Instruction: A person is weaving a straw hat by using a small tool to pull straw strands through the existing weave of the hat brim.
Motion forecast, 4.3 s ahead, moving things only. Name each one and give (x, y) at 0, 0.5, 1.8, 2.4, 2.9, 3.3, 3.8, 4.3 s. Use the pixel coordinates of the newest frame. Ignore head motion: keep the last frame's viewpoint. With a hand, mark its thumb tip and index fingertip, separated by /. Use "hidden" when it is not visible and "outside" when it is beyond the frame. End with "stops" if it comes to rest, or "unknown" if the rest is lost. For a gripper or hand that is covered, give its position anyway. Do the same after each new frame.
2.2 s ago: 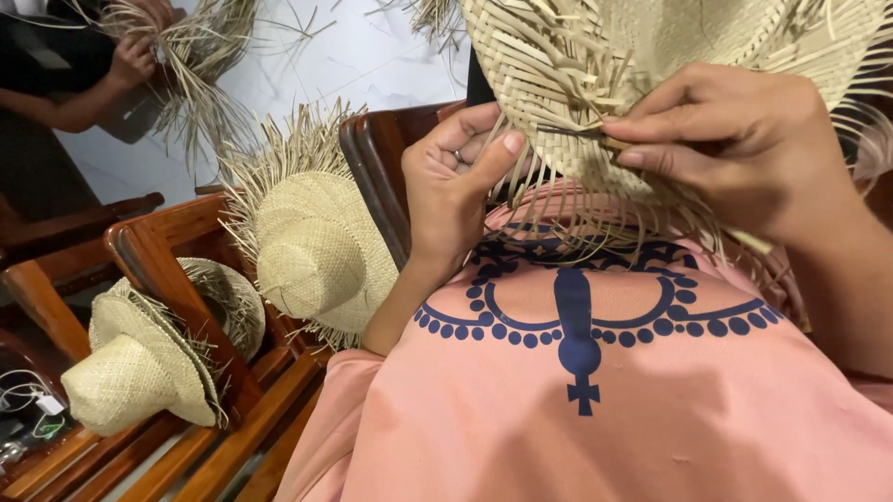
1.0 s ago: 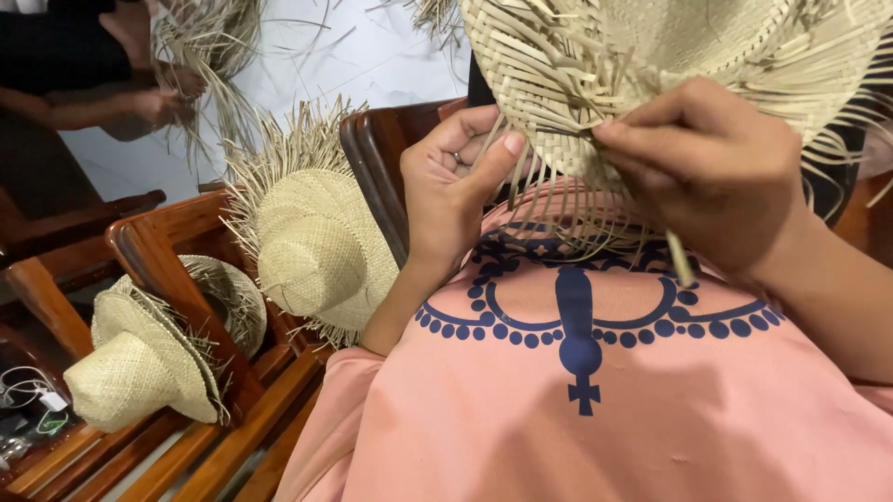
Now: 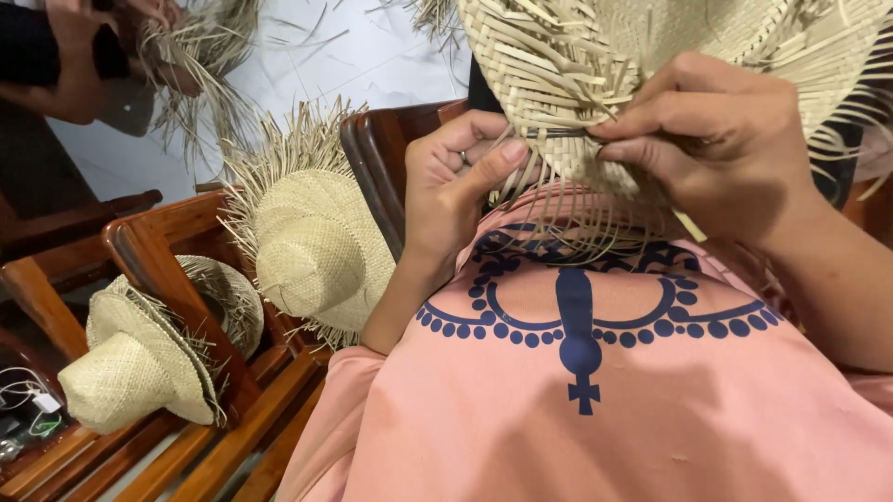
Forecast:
small metal weaving tool with wooden handle: (600, 134) (597, 131) (565, 124) (565, 132) (563, 131) (558, 131) (550, 113) (553, 128)
left hand: (521, 146)/(519, 143) (528, 145)/(518, 146) (502, 160)/(484, 146) (503, 130)/(497, 116) (493, 131)/(469, 105) (483, 112)/(488, 105) (422, 115)/(490, 135) (530, 131)/(532, 138)
right hand: (597, 145)/(602, 126) (599, 137)/(601, 131) (569, 131)/(576, 118) (568, 139)/(573, 121) (568, 137)/(575, 124) (558, 142)/(572, 124) (559, 129)/(561, 107) (577, 150)/(588, 134)

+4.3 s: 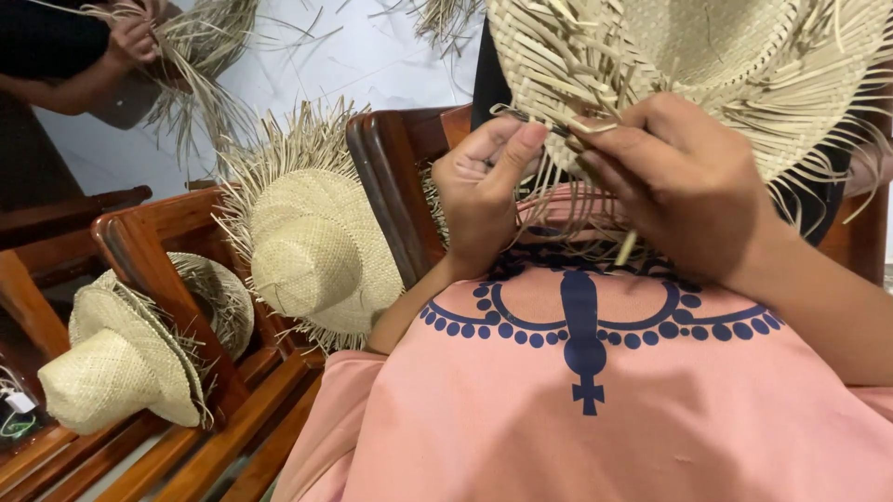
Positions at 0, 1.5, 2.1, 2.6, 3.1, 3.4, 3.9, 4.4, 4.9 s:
unfinished woven straw hat: (687, 56) (684, 64) (687, 68) (689, 65) (691, 63) (689, 68) (696, 70) (694, 75) (689, 73)
small metal weaving tool with wooden handle: (561, 130) (634, 155) (642, 156) (704, 123) (693, 43) (700, 64) (685, 87) (682, 91) (672, 86)
left hand: (539, 132)/(540, 139) (534, 137)/(539, 117) (554, 133)/(560, 124) (551, 143)/(559, 121) (549, 145)/(556, 131) (552, 148)/(563, 131) (555, 157)/(564, 144) (556, 158)/(565, 145) (549, 154)/(559, 142)
right hand: (584, 152)/(595, 136) (638, 207)/(623, 132) (627, 206)/(618, 135) (659, 128)/(662, 129) outside/(726, 37) outside/(649, 36) (621, 43)/(625, 69) (622, 44)/(643, 72) (607, 31)/(601, 52)

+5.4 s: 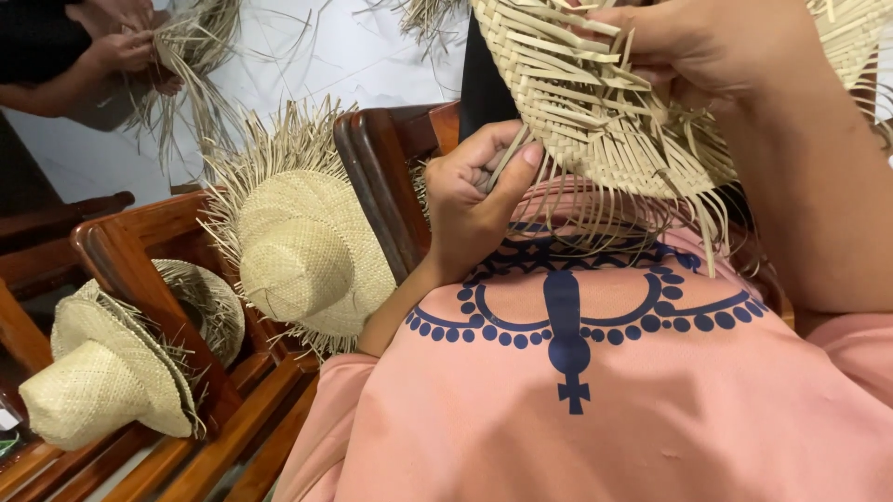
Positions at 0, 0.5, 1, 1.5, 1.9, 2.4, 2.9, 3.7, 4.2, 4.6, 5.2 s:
unfinished woven straw hat: (667, 63) (663, 59) (663, 58) (658, 52) (666, 43) (671, 42) (675, 45) (670, 41) (666, 39) stops
small metal weaving tool with wooden handle: (653, 77) (649, 57) (639, 86) (629, 117) (620, 143) (611, 116) (612, 120) (603, 118) (595, 117) (587, 117) (576, 116)
left hand: (531, 151)/(542, 139) (541, 140)/(536, 150) (539, 143)/(540, 143) (511, 124)/(532, 113) (509, 122)/(522, 106) (532, 123)/(536, 108) (538, 125)/(537, 105) (532, 122)/(534, 121) (526, 123)/(528, 114) (527, 122)/(530, 112) (524, 124)/(529, 129)
right hand: (582, 26)/(600, 56) (573, 15)/(617, 27) unknown

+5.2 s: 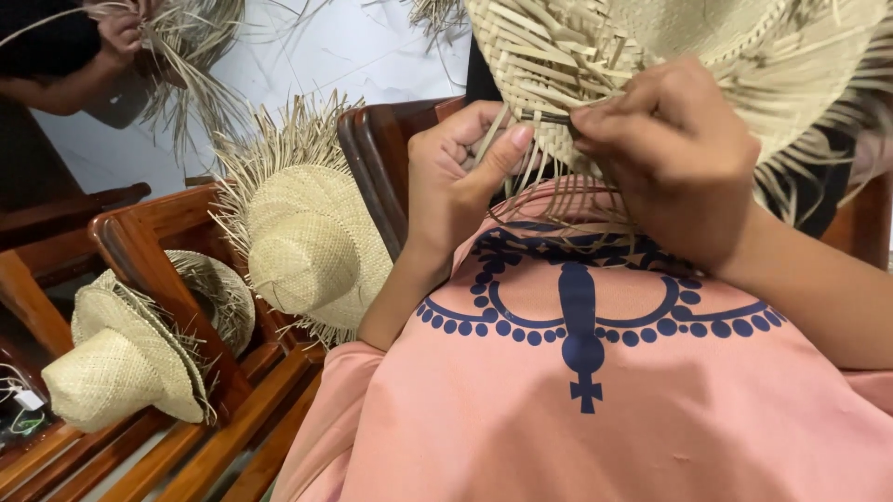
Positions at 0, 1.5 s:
unfinished woven straw hat: (673, 42) (686, 28)
small metal weaving tool with wooden handle: (580, 123) (562, 116)
left hand: (527, 131)/(532, 136) (489, 120)/(486, 111)
right hand: (570, 128)/(582, 122) (553, 128)/(568, 107)

